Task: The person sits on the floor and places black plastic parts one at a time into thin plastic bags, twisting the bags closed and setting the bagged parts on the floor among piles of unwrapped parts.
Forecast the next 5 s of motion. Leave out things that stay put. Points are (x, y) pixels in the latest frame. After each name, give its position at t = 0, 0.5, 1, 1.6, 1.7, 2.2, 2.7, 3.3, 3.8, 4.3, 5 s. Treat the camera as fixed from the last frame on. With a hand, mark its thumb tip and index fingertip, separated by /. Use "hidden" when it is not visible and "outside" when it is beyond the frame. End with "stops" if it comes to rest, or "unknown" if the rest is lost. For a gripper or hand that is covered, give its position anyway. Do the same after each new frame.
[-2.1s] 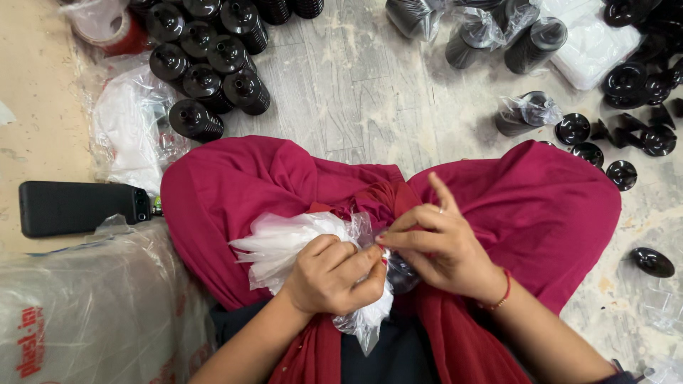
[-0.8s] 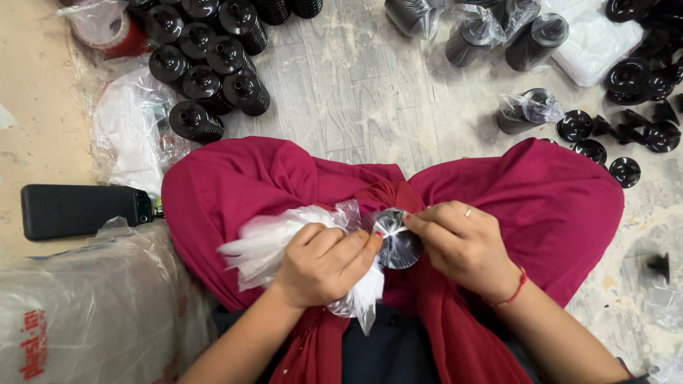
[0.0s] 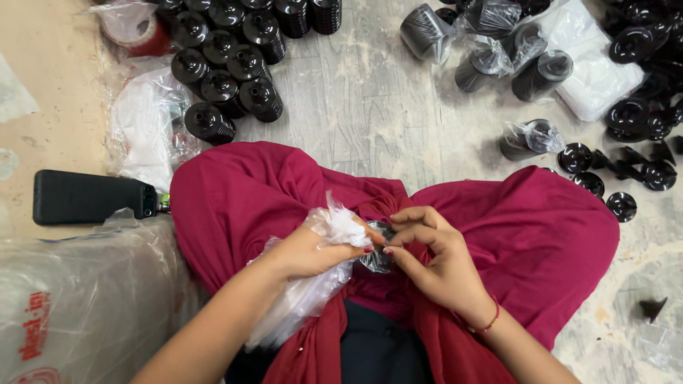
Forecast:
bundle of thin white plastic bags: (309, 272) (305, 272) (304, 274) (314, 271) (313, 271) (281, 261) (285, 260) (278, 249) (346, 233) (374, 195) (387, 178)
bagged stack of black plastic discs: (377, 249) (374, 256) (372, 260) (368, 255) (365, 255) (371, 249) (368, 256) (371, 247) (444, 86) stops
left hand: (364, 253)/(378, 244) (363, 260)/(374, 254) (362, 262)/(370, 257) (362, 241)/(366, 232) (359, 242)/(363, 232) (351, 246)/(350, 226) (350, 246)/(354, 237) (347, 250)/(356, 237) (376, 184)/(375, 169) (369, 154)/(367, 142) (368, 128)/(379, 116)
right hand: (393, 253)/(393, 245) (385, 247)/(372, 232) (384, 247)/(378, 234) (387, 249)/(386, 237) (377, 254)/(375, 243) (360, 257)/(359, 231) (373, 242)/(365, 238) (384, 231)/(381, 219) (383, 227)/(406, 154) (372, 206)/(366, 205) (340, 33)/outside

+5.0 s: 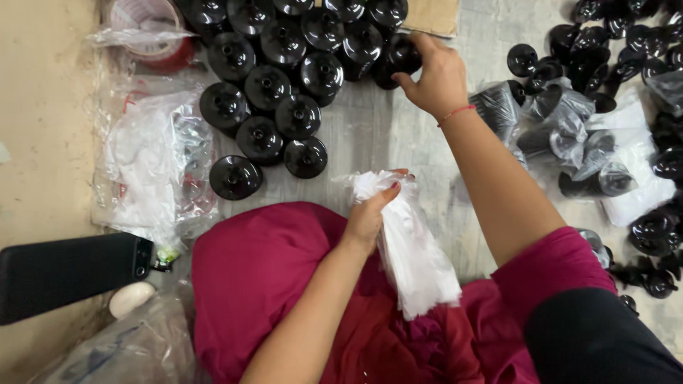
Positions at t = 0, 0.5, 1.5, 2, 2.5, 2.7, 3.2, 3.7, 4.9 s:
bundle of thin white plastic bags: (408, 240) (397, 223) (379, 284) (373, 278) (367, 296) (350, 312) (377, 246) (377, 233) (350, 310)
stack of black plastic discs: (397, 60) (425, 171) (427, 216) (427, 216) (427, 216) (427, 216) (427, 216) (417, 218) (466, 359)
single clear plastic bag: hidden hidden (406, 246) (397, 248) (408, 277) (426, 298) (416, 226) (404, 213) (435, 303)
left hand: (397, 182)/(409, 170) (393, 159)/(402, 153) (386, 223)/(386, 216) (366, 221)/(361, 198) (364, 214)/(379, 231) (357, 224)/(362, 246) (395, 184)/(381, 185) (382, 184)/(379, 179) (403, 326)/(407, 308)
right hand: (388, 70)/(397, 27) (427, 180)/(417, 154) (433, 233)/(428, 230) (428, 228)/(428, 220) (449, 232)/(429, 238) (485, 243)/(474, 265) (441, 173)/(452, 185) (425, 175)/(423, 175) (440, 330)/(444, 313)

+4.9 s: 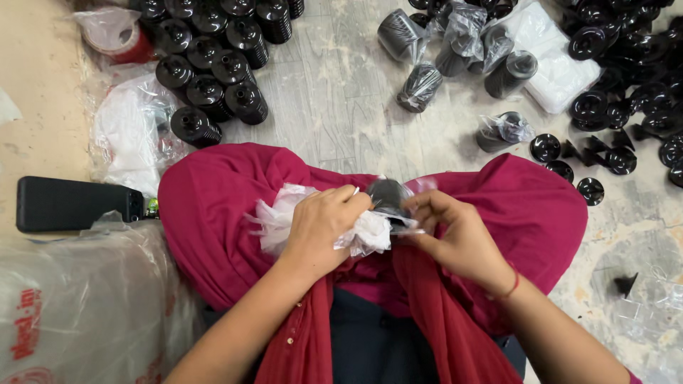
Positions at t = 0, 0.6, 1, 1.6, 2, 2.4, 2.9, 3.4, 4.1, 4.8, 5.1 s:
bundle of thin white plastic bags: (315, 224) (295, 243) (304, 247) (301, 241) (319, 238) (327, 242) (330, 247) (327, 257) (326, 262) (329, 260) (339, 254)
stack of black plastic discs: (388, 205) (400, 218) (393, 207) (392, 276) (404, 214) (389, 240) (384, 227) (393, 247) (398, 256) (396, 260) (393, 262)
single clear plastic bag: (393, 208) (395, 221) (392, 212) (391, 274) (401, 210) (388, 236) (382, 228) (391, 248) (392, 259) (391, 262) (389, 265)
left hand: (367, 233)/(363, 211) (339, 250)/(341, 225) (363, 240)/(370, 217) (315, 258)/(346, 245) (365, 231)/(368, 217) (366, 219)/(376, 218) (370, 222)/(378, 211) (381, 257)/(395, 236) (382, 260)/(384, 248) (386, 264)/(387, 252) (379, 251)/(385, 238)
right hand: (409, 237)/(406, 219) (410, 224)/(409, 222) (406, 227)/(400, 203) (437, 242)/(427, 236) (412, 186)/(412, 184) (407, 206)/(407, 202) (392, 227)/(386, 220) (407, 246)/(389, 245) (403, 252)/(389, 228) (408, 243)/(404, 238) (407, 254)/(402, 249)

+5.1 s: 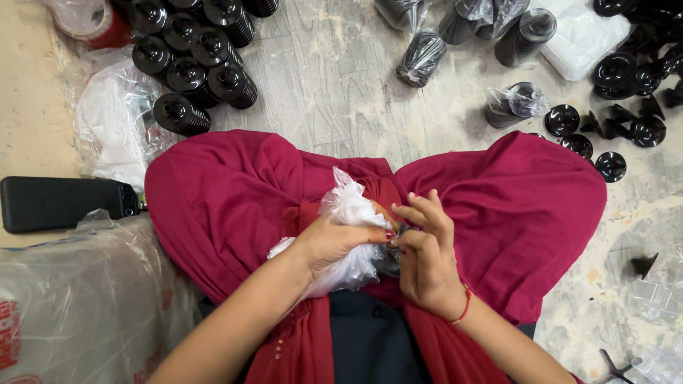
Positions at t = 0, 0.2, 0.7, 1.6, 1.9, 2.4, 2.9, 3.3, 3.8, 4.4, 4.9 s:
bundle of thin white plastic bags: (339, 240) (341, 239) (318, 246) (315, 240) (310, 239) (317, 242) stops
stack of black plastic discs: (391, 253) (397, 250) (403, 240) (387, 229) (393, 235) (390, 247) (384, 247) (384, 248) (385, 248) (381, 257) (378, 257)
single clear plastic bag: (391, 251) (397, 248) (403, 238) (387, 226) (393, 233) (390, 244) (386, 245) (384, 246) (386, 244) (382, 255) (379, 254)
left hand: (380, 236)/(386, 223) (382, 238)/(389, 229) (378, 245)/(380, 232) (386, 234)/(387, 227) (383, 242)/(376, 235) (376, 261)/(376, 249) (375, 236)/(385, 224) (369, 250)/(381, 235) (379, 240)/(385, 224) (381, 247)/(382, 242) (377, 245)/(379, 239)
right hand: (409, 239)/(403, 236) (400, 242)/(398, 238) (390, 244)/(391, 226) (406, 226)/(405, 224) (412, 222)/(410, 227) (405, 229)/(403, 227) (410, 227)/(404, 226) (398, 231)/(391, 219) (402, 231)/(398, 228) (400, 238)/(386, 217) (391, 235)/(389, 224)

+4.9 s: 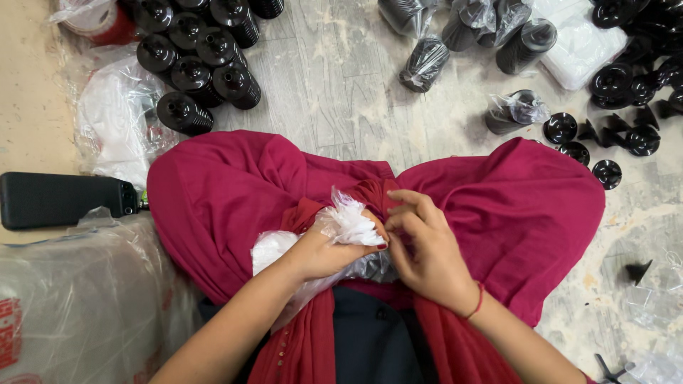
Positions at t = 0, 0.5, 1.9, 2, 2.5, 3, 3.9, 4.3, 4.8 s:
bundle of thin white plastic bags: (318, 245) (331, 242) (303, 256) (303, 256) (306, 251) (307, 250) (312, 252) (316, 245) (314, 240)
stack of black plastic discs: (378, 259) (382, 255) (382, 240) (382, 240) (382, 237) (386, 239) (389, 238) (390, 244) (384, 241)
single clear plastic bag: (379, 257) (383, 253) (382, 238) (382, 238) (382, 234) (385, 235) (389, 236) (390, 242) (385, 238)
left hand: (377, 248)/(379, 241) (370, 241)/(376, 233) (367, 241)/(374, 227) (367, 240)/(374, 226) (368, 237)/(372, 224) (374, 238)/(373, 238) (376, 264)/(384, 231) (377, 249)/(378, 229) (367, 242)/(372, 229)
right hand: (391, 238)/(389, 227) (393, 246)/(389, 242) (387, 239)/(381, 229) (388, 239)/(384, 232) (389, 240)/(386, 232) (391, 237)/(393, 228) (399, 236)/(395, 225) (401, 235)/(396, 226) (388, 235)/(384, 225)

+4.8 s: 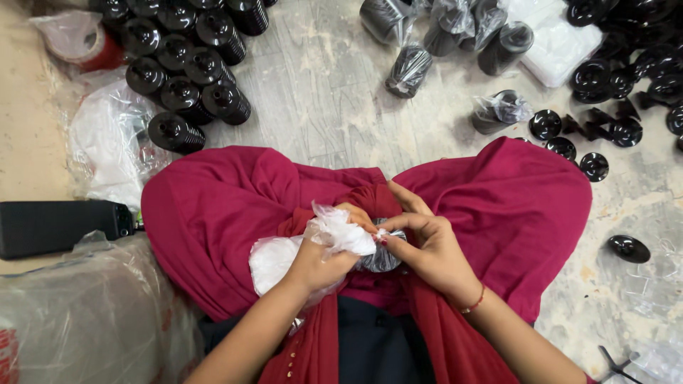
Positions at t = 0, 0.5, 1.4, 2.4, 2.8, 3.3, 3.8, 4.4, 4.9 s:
bundle of thin white plastic bags: (312, 251) (311, 254) (317, 245) (311, 251) (343, 238) (402, 230) (369, 226) (368, 244) (361, 237)
stack of black plastic discs: (382, 246) (391, 234) (388, 226) (384, 230) (398, 227) (458, 224) (451, 213) (435, 224) (433, 219)
single clear plastic bag: (382, 243) (391, 231) (389, 223) (384, 227) (399, 223) (461, 223) (453, 213) (440, 224) (437, 219)
left hand: (365, 248)/(369, 236) (369, 249)/(370, 224) (377, 245)/(376, 219) (373, 238)/(367, 220) (387, 224)/(384, 215) (455, 223)/(459, 216) (421, 227)/(436, 196) (438, 264)/(437, 225) (431, 252)/(432, 223)
right hand: (386, 241)/(381, 230) (401, 217)/(399, 218) (406, 212)/(401, 208) (405, 220)/(392, 208) (424, 212)/(415, 205) (486, 231)/(480, 221) (478, 230)/(476, 223) (470, 232)/(472, 226) (463, 229)/(459, 223)

